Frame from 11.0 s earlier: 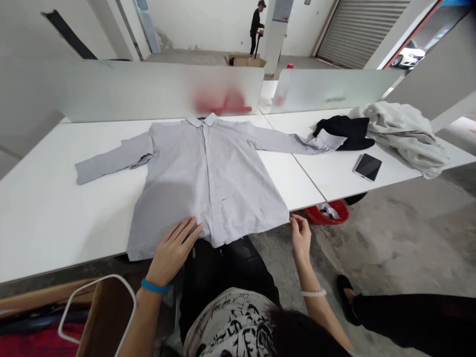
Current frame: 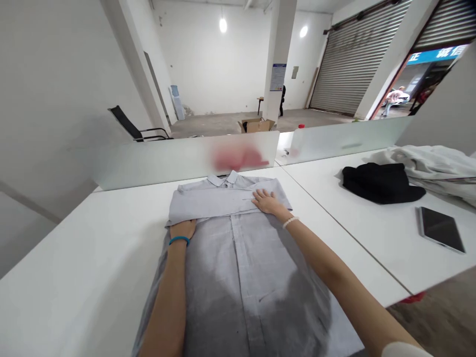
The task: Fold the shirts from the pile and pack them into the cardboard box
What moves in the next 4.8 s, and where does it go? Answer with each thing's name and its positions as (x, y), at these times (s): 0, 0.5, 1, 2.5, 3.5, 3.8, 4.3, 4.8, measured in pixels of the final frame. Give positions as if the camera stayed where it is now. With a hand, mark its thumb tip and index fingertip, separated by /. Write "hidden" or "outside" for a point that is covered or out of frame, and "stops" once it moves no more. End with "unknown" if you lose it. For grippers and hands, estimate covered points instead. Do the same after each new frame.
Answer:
light grey button-up shirt: (234, 258) (242, 249) (244, 244) (233, 252) (236, 250) (236, 252) (237, 251) (237, 245)
right hand: (253, 201)/(252, 194) (181, 187)/(188, 190) (179, 187)/(185, 190) (261, 193)/(270, 191) (275, 193)/(283, 184) (260, 191)/(260, 183) (257, 197)/(257, 189) (261, 197)/(259, 192)

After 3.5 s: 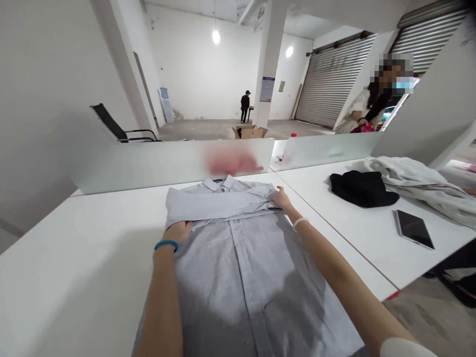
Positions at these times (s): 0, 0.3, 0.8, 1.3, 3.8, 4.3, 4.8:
light grey button-up shirt: (234, 256) (236, 257) (236, 257) (235, 250) (251, 296) (259, 300) (235, 233)
left hand: (188, 222)/(188, 226) (181, 208)/(180, 205) (188, 219)/(180, 219) (189, 199)/(181, 195) unknown
right hand: (271, 197)/(278, 189) (257, 195)/(258, 187) (255, 201)/(254, 193) (259, 202)/(256, 197) outside (442, 323)/(417, 317) (312, 183)/(309, 191)

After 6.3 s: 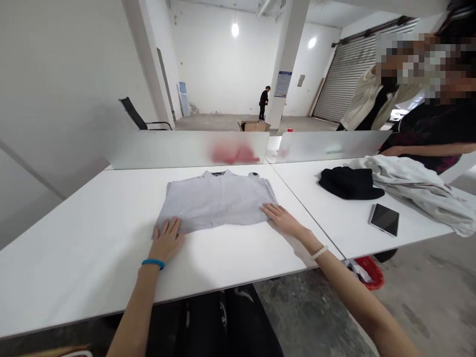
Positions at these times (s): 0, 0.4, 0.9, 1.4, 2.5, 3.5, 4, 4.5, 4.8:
light grey button-up shirt: (217, 201) (218, 200) (225, 235) (223, 239) (230, 250) (207, 238) (200, 245) (200, 243) (204, 250)
left hand: (180, 232)/(178, 219) (165, 232)/(173, 218) (151, 281)/(162, 261) (240, 280)/(244, 252) (279, 287)/(281, 257) unknown
right hand: (274, 217)/(261, 207) (271, 215)/(260, 208) (308, 260)/(283, 245) (312, 267)/(306, 256) (308, 262)/(308, 258) (195, 238)/(201, 216) (159, 302)/(158, 273) (164, 299)/(162, 268) (154, 328)/(161, 281)

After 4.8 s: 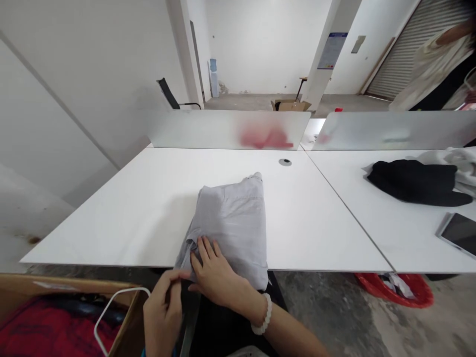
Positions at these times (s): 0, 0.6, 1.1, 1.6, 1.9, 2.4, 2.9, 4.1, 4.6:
light grey button-up shirt: (231, 230) (228, 234) (229, 234) (228, 236) (224, 242) (222, 239) (226, 241) outside hidden
left hand: (176, 280)/(185, 280) (196, 236)/(190, 232) (200, 224)/(198, 210) (214, 208)/(203, 200) (219, 193)/(209, 187) (215, 196)/(210, 194) (216, 192)/(215, 189) outside unknown
right hand: (187, 287)/(192, 250) (270, 273)/(266, 251) (255, 274)/(254, 252) (250, 285)/(239, 280) (249, 293)/(238, 287) (255, 273)/(242, 278) (261, 275)/(264, 257) outside/(81, 352) unknown

